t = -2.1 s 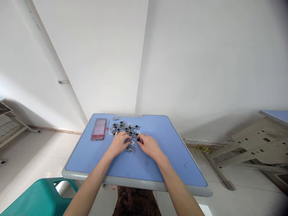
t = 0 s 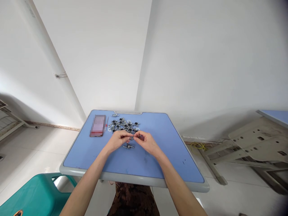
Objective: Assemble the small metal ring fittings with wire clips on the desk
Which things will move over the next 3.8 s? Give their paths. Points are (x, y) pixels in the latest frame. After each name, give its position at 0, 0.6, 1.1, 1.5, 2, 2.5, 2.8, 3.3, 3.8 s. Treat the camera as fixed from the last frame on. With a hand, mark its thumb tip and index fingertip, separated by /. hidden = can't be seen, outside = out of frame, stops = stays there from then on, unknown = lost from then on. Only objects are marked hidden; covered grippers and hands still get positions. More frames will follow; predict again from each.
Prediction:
metal ring fitting with stem: (129, 146) (129, 146) (129, 146) (129, 146) (129, 146) (129, 147) (129, 146) (130, 147) (130, 138)
small silver wire clip: (132, 137) (134, 143) (133, 146) (131, 145) hidden hidden hidden hidden hidden
left hand: (131, 138)/(134, 137) (132, 143)/(133, 139) (127, 148)/(130, 146) (127, 148)/(130, 146) (126, 148)/(130, 146) (130, 150)/(131, 146) (129, 148)/(131, 147) (128, 147)/(129, 147) (129, 138)/(131, 137)
right hand: (134, 137)/(135, 139) (136, 142)/(136, 143) (135, 147)/(134, 146) (133, 145)/(133, 147) (131, 144)/(134, 147) (134, 151)/(135, 151) (135, 150)/(135, 151) (137, 150)/(135, 151) (134, 138)/(132, 138)

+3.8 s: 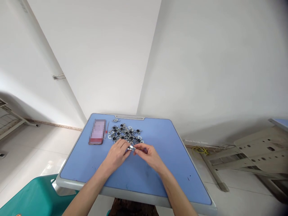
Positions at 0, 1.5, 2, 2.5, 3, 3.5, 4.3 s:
right hand: (135, 149)/(133, 149) (134, 148)/(133, 149) (134, 148)/(133, 149) (134, 147)/(135, 151) stops

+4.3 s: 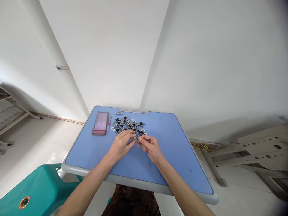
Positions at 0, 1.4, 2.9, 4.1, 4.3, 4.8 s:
metal ring fitting with stem: (135, 138) (135, 136) (123, 130) (124, 131) (124, 131) (127, 132)
left hand: (134, 139)/(137, 136) (132, 138)/(135, 135) (124, 130)/(125, 128) (125, 132)/(127, 129) stops
right hand: (139, 137)/(139, 143) (142, 134)/(139, 137) (128, 142)/(126, 140) (129, 139)/(126, 138) (127, 140)/(124, 138) (134, 131)/(134, 133)

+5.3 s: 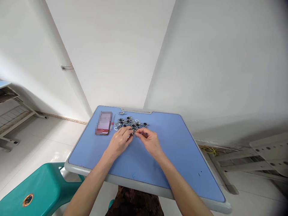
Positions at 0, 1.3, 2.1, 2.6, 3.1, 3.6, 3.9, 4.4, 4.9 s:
metal ring fitting with stem: (132, 133) (135, 142) stops
small red-handled screwdriver: hidden (143, 138) (143, 139) (153, 141) (147, 138) (144, 136) (146, 137) (143, 136) (143, 138)
left hand: (132, 135)/(134, 132) (136, 143)/(138, 142) (136, 144)/(137, 145) stops
right hand: (136, 133)/(136, 135) (139, 141)/(139, 142) (139, 142)/(139, 144) (148, 129)/(144, 134) (145, 130)/(144, 136) (142, 133)/(141, 139) (141, 135)/(139, 137) (141, 135)/(135, 131) (143, 135)/(137, 131)

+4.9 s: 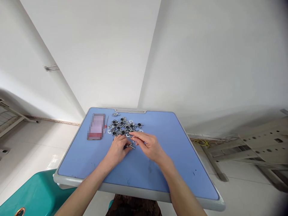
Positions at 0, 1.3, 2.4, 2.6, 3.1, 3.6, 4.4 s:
right hand: (136, 137)/(130, 134) (135, 136)/(130, 131) (133, 138)/(129, 138) (131, 138)/(131, 139) (134, 138)/(128, 134) (132, 137)/(136, 140) (131, 137)/(136, 140)

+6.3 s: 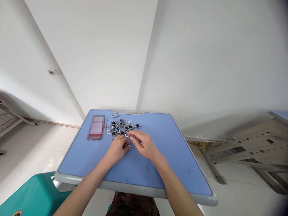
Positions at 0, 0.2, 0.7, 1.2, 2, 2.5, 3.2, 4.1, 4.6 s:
small red-handled screwdriver: (136, 140) (137, 140) (138, 138) (137, 139) (136, 138) (143, 132) (144, 137) (142, 141) (142, 141)
left hand: (128, 146)/(129, 146) (128, 146)/(129, 146) (128, 146)/(129, 146) (128, 146)/(129, 146) (128, 146)/(128, 146) (132, 148)/(126, 144) (122, 145)/(127, 142) (127, 151)/(131, 146) (127, 148)/(131, 144)
right hand: (132, 137)/(127, 135) (131, 137)/(129, 137) (133, 134)/(131, 135) (131, 137)/(129, 136) (133, 136)/(127, 130) (142, 127)/(139, 124) (145, 137)/(141, 139) (144, 142)/(141, 144) (141, 142)/(139, 143)

